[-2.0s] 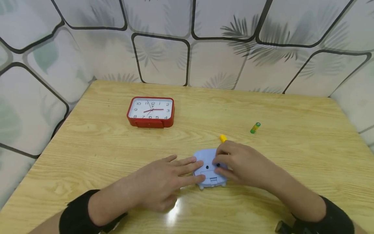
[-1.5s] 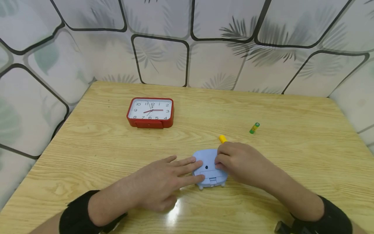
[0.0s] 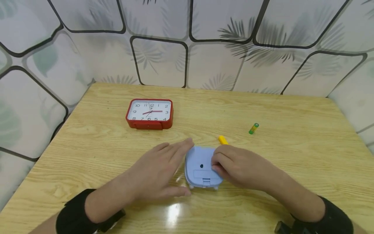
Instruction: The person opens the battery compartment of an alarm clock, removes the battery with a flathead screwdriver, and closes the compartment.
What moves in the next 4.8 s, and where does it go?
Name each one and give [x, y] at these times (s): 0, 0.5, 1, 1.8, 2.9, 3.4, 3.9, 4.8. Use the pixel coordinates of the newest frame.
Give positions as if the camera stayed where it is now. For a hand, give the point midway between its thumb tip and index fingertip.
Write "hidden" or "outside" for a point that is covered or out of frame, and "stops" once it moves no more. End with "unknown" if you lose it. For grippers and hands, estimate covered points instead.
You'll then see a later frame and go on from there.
light blue alarm clock: [203, 167] [201, 165] [192, 175] [193, 177] [185, 163] [168, 157] [150, 158] [139, 156]
left hand: [193, 167] [195, 169] [196, 173] [195, 175] [186, 163] [170, 156] [154, 158] [152, 154]
right hand: [214, 166] [218, 165] [213, 175] [212, 175] [211, 163] [220, 155] [225, 157] [230, 158]

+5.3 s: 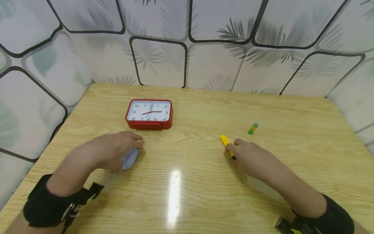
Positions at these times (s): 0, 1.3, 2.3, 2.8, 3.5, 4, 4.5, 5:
light blue alarm clock: [124, 154] [115, 148] stops
red alarm clock with black back: [150, 114] [150, 114] [170, 133] [168, 159] [167, 163] [168, 168] [180, 167] [188, 164]
yellow-handled flathead screwdriver: [232, 155] [234, 154] [233, 155] [228, 138] stops
left hand: [135, 160] [150, 134] [168, 158] [171, 176] [173, 165] [180, 168] [185, 164] [187, 162]
right hand: [229, 158] [230, 158] [229, 154] [227, 156] [227, 158] [226, 155] [225, 151] [212, 153]

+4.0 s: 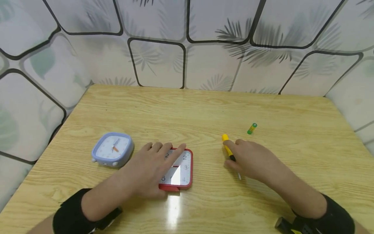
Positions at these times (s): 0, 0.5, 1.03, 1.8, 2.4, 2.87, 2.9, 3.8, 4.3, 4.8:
red alarm clock with black back: [167, 168] [179, 167] [187, 164] [190, 178] [196, 153] [198, 165] [198, 166] [201, 173] [205, 175] [207, 177]
black battery cover: hidden hidden hidden [204, 186] [201, 165] [198, 172] [198, 174] [201, 179] [205, 181] [206, 183]
left hand: [179, 169] [184, 165] [186, 162] [181, 168] [183, 152] [183, 162] [183, 163] [184, 171] [186, 172] [188, 175]
right hand: [225, 155] [224, 151] [211, 153] [207, 166] [213, 154] [209, 164] [209, 165] [209, 173] [206, 174] [206, 185]

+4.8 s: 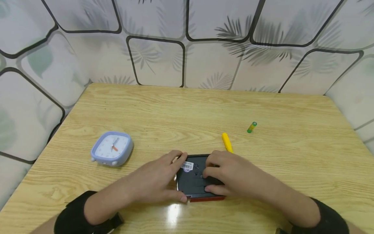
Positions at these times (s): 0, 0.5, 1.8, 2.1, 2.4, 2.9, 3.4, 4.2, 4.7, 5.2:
yellow-handled flathead screwdriver: [231, 151] [231, 151] [231, 151] [231, 151] [231, 151] [231, 151] [231, 156] [231, 152] [219, 156] [203, 165]
black battery cover: [206, 182] [206, 182] [206, 179] [215, 164] [233, 144] [241, 151] hidden hidden hidden hidden
left hand: [188, 174] [189, 175] [188, 174] [188, 175] [188, 175] [188, 175] [188, 175] [189, 174] [192, 162] [193, 159]
right hand: [206, 185] [206, 186] [208, 180] [219, 165] [238, 149] [247, 153] [228, 149] [225, 152] [217, 154] [207, 167]

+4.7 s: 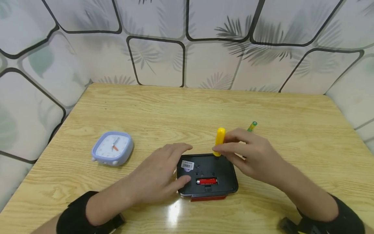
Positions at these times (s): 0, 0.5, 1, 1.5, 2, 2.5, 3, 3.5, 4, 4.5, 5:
yellow-handled flathead screwdriver: [217, 152] [203, 162] [196, 170] [183, 174] [181, 174] [189, 173] [180, 172] [176, 173] [172, 175] [171, 177] [172, 179]
left hand: [192, 162] [193, 159] [196, 168] [183, 169] [182, 176] [189, 172] [177, 170] [177, 172] [169, 178] [169, 182] [173, 185]
right hand: [217, 153] [207, 166] [203, 176] [209, 175] [212, 178] [212, 178] [212, 182] stops

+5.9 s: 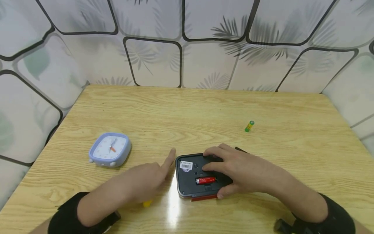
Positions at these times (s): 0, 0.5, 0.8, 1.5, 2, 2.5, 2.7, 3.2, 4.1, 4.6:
yellow-handled flathead screwdriver: [154, 189] [170, 187] [171, 186] [172, 187] [172, 189] [172, 189] [172, 189] [171, 189] [176, 171] [182, 176]
left hand: [170, 165] [176, 168] [184, 180] [186, 183] [189, 182] [188, 182] [187, 181] [166, 192] [179, 174] [183, 180]
right hand: [210, 183] [203, 188] [198, 193] [198, 192] [201, 193] [203, 193] [205, 186] [207, 183] [210, 177] [210, 177]

